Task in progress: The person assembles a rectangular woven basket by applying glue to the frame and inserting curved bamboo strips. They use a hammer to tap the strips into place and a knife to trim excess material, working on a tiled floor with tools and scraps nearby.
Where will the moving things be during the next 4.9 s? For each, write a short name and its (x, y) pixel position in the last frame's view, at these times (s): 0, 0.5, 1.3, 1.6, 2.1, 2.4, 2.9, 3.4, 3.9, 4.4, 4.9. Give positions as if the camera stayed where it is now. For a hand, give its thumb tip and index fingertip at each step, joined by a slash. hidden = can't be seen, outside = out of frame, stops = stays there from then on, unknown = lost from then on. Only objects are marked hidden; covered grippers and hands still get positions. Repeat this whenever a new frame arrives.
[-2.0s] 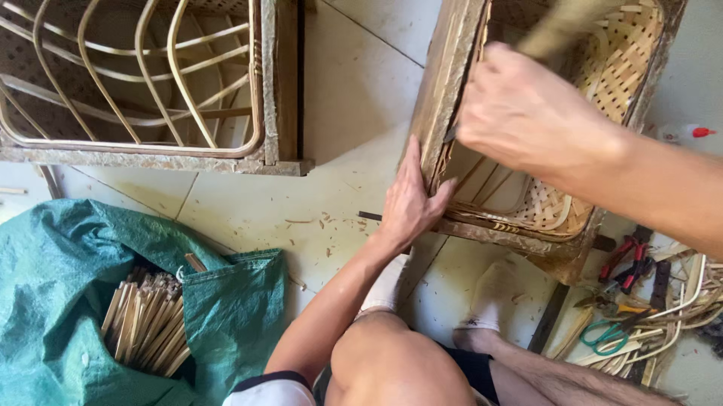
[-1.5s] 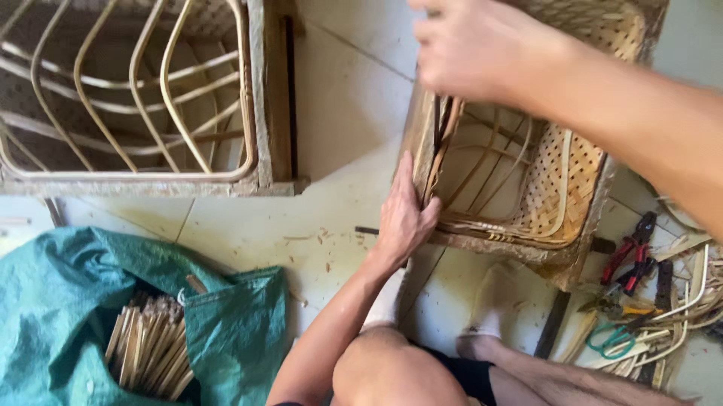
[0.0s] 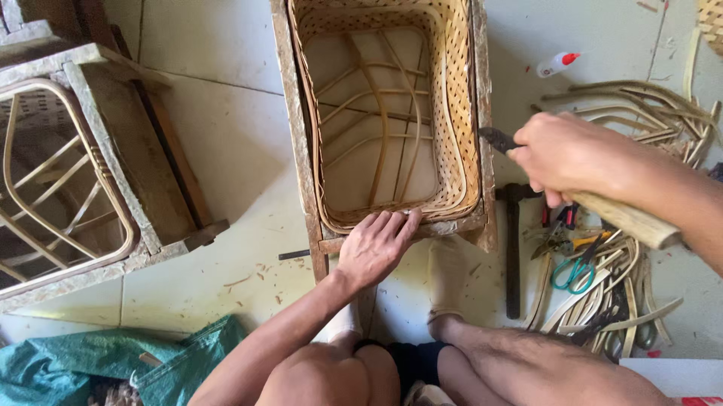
wooden mold box with woven basket: (387, 111) (388, 111) (397, 100) (385, 112) (400, 111) (391, 107) (389, 103) (397, 110) (409, 110) (410, 115) (413, 119)
knife with long wooden handle: (571, 186) (563, 195) (578, 205) (567, 68) outside outside outside outside outside outside outside
left hand: (400, 239)/(415, 207) (399, 239)/(415, 206) (391, 231)/(391, 205) (378, 210)/(351, 159) (338, 140)/(304, 86) (340, 128)/(308, 78) (337, 130)/(308, 74) (345, 104)/(275, 72) (335, 111)/(297, 80) (336, 124)/(290, 95) (327, 130)/(297, 96)
right hand: (518, 154)/(541, 183) (521, 181)/(520, 165) (559, 200)/(563, 175) (549, 51)/(548, 45) outside outside outside outside outside outside unknown

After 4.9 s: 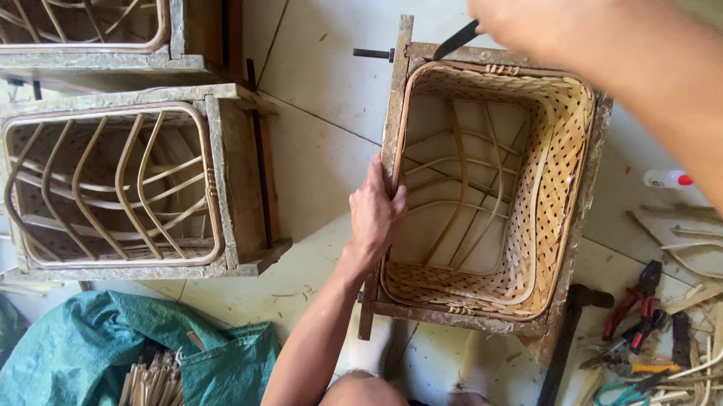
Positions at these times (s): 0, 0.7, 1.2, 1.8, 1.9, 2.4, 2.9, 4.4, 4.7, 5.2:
wooden mold box with woven basket: (486, 189) (474, 184) (466, 187) (466, 188) (479, 188) (479, 188) (496, 189) (505, 221) (473, 210) (477, 198)
knife with long wooden handle: (634, 54) outside (661, 53) (672, 249) (670, 268) (680, 378) (496, 373) outside (605, 403) (608, 391)
left hand: (399, 185)/(379, 149) (488, 110)/(473, 31) (518, 91)/(480, 53) (495, 99)/(531, 51) (566, 182)/(528, 118) (536, 226)/(520, 165) (385, 284)/(371, 245) (421, 255)/(411, 224) (412, 316)/(426, 295) (455, 318)/(464, 293)

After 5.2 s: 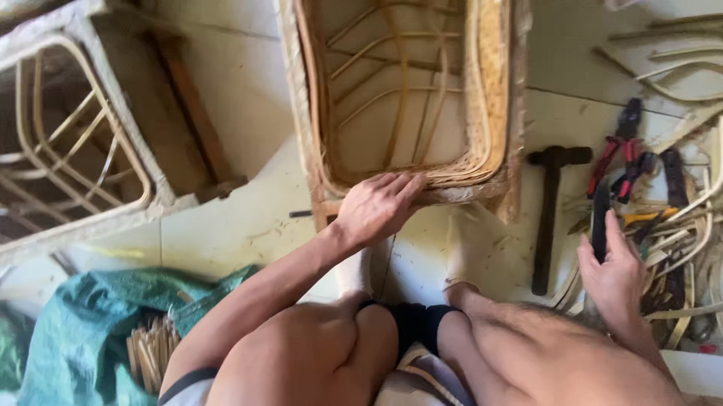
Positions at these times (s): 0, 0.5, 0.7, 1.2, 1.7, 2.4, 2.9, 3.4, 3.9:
wooden mold box with woven basket: (404, 68) (407, 53) (416, 43) (428, 52) stops
knife with long wooden handle: (604, 257) (654, 291) (656, 289) hidden hidden hidden hidden hidden hidden
green-handled scissors: (628, 242) (628, 242) (628, 242) (657, 268) (499, 179) (484, 166) (478, 168) (473, 171) (483, 180)
left hand: (416, 205)/(419, 175) (419, 209)/(426, 166) (418, 205)/(424, 172) (389, 201)/(388, 164) (378, 195)/(374, 167) (375, 195)/(375, 169) stops
right hand: (581, 237)/(608, 212) (651, 272)/(692, 263) (656, 261)/(694, 254) (620, 264)/(637, 255) (497, 200)/(525, 171) (492, 200)/(522, 171) (487, 193)/(512, 172) (480, 195)/(509, 168) (485, 208)/(526, 182)

